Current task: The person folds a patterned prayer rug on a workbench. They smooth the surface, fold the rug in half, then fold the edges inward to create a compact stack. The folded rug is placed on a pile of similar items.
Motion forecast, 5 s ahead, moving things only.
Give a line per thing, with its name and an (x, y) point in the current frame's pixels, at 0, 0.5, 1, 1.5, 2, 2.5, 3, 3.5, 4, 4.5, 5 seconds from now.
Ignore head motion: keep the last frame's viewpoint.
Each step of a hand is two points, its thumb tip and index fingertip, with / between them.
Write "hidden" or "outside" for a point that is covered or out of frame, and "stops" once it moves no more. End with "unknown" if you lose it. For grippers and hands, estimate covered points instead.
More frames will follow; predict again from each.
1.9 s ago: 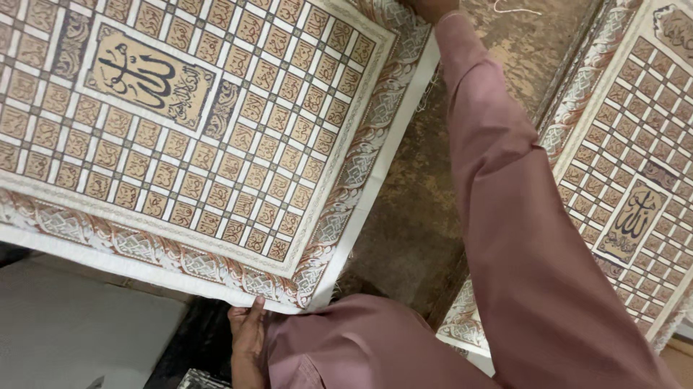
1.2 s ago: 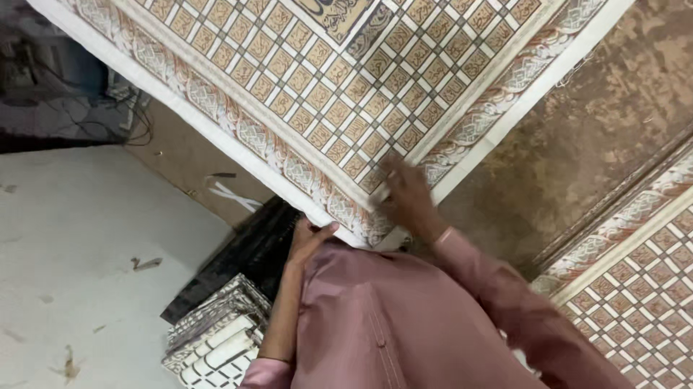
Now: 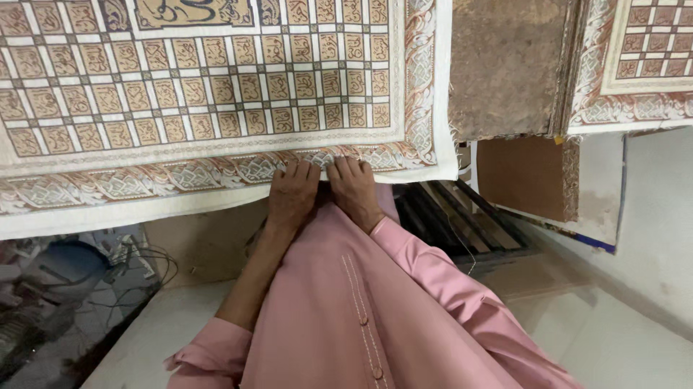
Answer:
patterned calligraphy prayer rug: (217, 92) (207, 81) (206, 78) (207, 81) (206, 83) (207, 85) (217, 97) (236, 114) (243, 113) (231, 111) (216, 113)
left hand: (314, 178)/(312, 175) (315, 173)/(313, 173) (317, 172)/(314, 174) (317, 173)/(315, 175) (318, 173)/(315, 176) (318, 174)/(315, 177) (316, 202)/(312, 195) (325, 183)/(319, 166) (330, 180)/(317, 158) (320, 187)/(318, 176) (276, 179)/(260, 168)
right hand: (333, 181)/(333, 170) (339, 177)/(333, 166) (337, 179)/(333, 174) (336, 181)/(332, 175) (335, 183)/(331, 176) (335, 184)/(331, 176) (345, 203)/(340, 183) (399, 179)/(403, 187) (380, 173)/(386, 162) (376, 186)/(378, 194) (319, 203)/(315, 179)

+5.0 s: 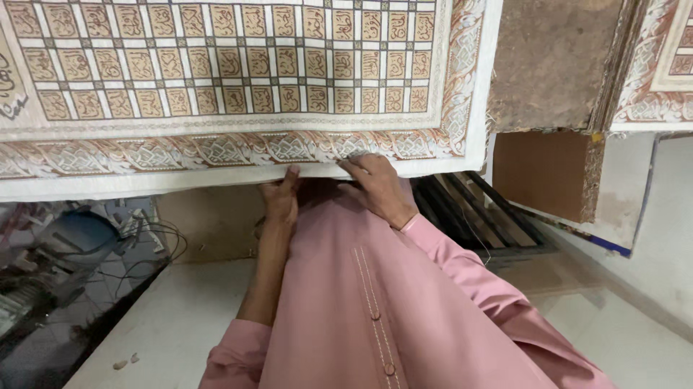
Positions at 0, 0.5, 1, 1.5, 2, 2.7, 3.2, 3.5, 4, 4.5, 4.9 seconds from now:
patterned calligraphy prayer rug: (244, 86) (235, 85) (233, 66) (232, 62) (232, 64) (235, 73) (241, 85) (244, 89) (238, 79) (234, 81) (227, 73)
left hand: (299, 160)/(282, 147) (284, 183)/(281, 174) (294, 161)/(291, 154) (290, 153)/(288, 154) (292, 152)/(290, 154) (294, 158)/(290, 158) (294, 173)/(294, 165) (306, 160)/(292, 142) (257, 159)/(258, 147) (238, 165)/(234, 167) (239, 172)/(238, 155)
right hand: (342, 187)/(341, 162) (316, 172)/(308, 155) (304, 167)/(306, 151) (309, 159)/(308, 155) (309, 160)/(309, 157) (311, 163)/(309, 158) (325, 184)/(312, 165) (333, 187)/(318, 169) (334, 183)/(330, 164) (281, 186)/(258, 156) (268, 171)/(256, 155)

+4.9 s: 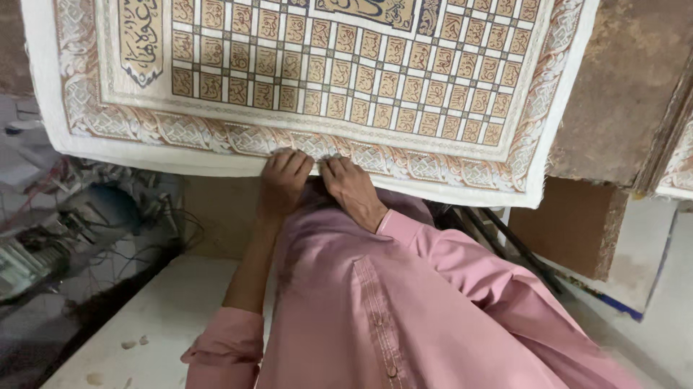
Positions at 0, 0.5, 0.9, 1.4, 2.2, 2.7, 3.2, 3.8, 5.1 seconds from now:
patterned calligraphy prayer rug: (319, 84) (312, 71) (313, 68) (314, 68) (306, 87) (312, 88) (300, 83) (309, 75) (311, 79)
left hand: (307, 173)/(310, 157) (317, 164)/(316, 158) (315, 160)/(317, 157) (314, 159)/(316, 157) (304, 181)/(312, 167) (269, 172)/(278, 155) (289, 173)/(296, 159) (316, 164)/(317, 160) (279, 173)/(286, 161)

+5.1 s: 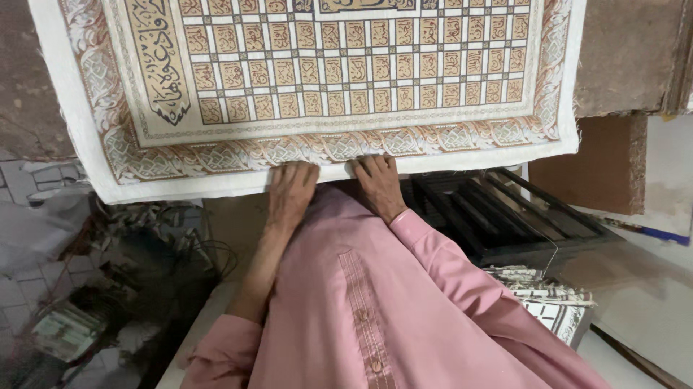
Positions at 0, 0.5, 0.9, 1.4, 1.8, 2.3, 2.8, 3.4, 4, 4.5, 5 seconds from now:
patterned calligraphy prayer rug: (319, 81) (322, 91) (320, 91) (322, 82) (319, 78) (323, 78) (322, 81) (323, 81) (323, 82) (324, 87) (323, 96)
left hand: (308, 179)/(312, 166) (291, 176)/(292, 162) (292, 176)/(292, 166) (294, 166)/(294, 158) (290, 162)/(293, 157) (293, 160)/(293, 160) (293, 161)/(292, 161) (293, 162)/(293, 161) (293, 163)/(293, 162) (290, 174)/(289, 172) (298, 170)/(284, 154)
right hand: (358, 176)/(351, 160) (316, 176)/(301, 158) (316, 178)/(306, 165) (308, 170)/(306, 152) (311, 165)/(306, 154) (311, 165)/(307, 156) (311, 167)/(307, 159) (310, 166)/(308, 160) (311, 166)/(308, 160) (311, 175)/(304, 164) (321, 185)/(307, 166)

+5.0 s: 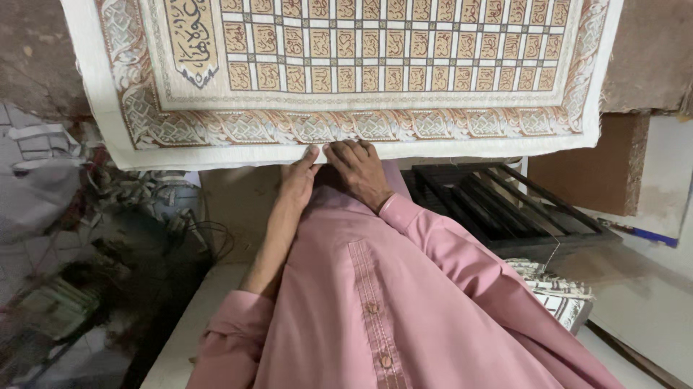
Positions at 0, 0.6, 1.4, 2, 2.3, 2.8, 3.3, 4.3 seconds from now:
patterned calligraphy prayer rug: (346, 73) (347, 67) (372, 46) (363, 62) (361, 62) (363, 55) (361, 58) (361, 61)
left hand: (314, 151)/(299, 133) (305, 142)/(290, 126) (264, 181)/(244, 186) (271, 148)/(267, 140) (262, 147)/(263, 141) stops
right hand: (339, 166)/(327, 145) (342, 163)/(326, 139) (285, 160)/(265, 140) (274, 159)/(278, 136) (285, 150)/(284, 141) (282, 148)/(281, 140) stops

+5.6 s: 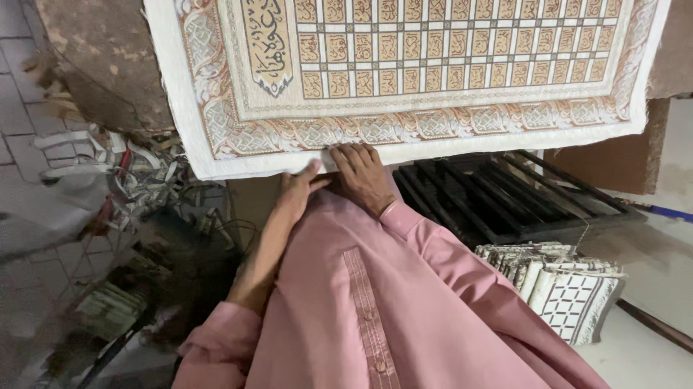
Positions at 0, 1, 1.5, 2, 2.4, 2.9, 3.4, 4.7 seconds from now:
patterned calligraphy prayer rug: (409, 70) (410, 55) (413, 51) (413, 54) (413, 59) (420, 62) (423, 54) (425, 51)
left hand: (318, 163)/(308, 149) (313, 147)/(312, 144) (314, 148)/(314, 144) (314, 147)/(313, 147) (300, 171)/(302, 156) (261, 170)/(264, 155) (264, 156)/(264, 149) (263, 142)/(262, 143)
right hand: (337, 173)/(331, 147) (332, 152)/(327, 135) (332, 154)/(327, 139) (332, 154)/(327, 141) (337, 167)/(325, 150) (300, 170)/(281, 149) (284, 157)/(278, 138) (283, 148)/(282, 139)

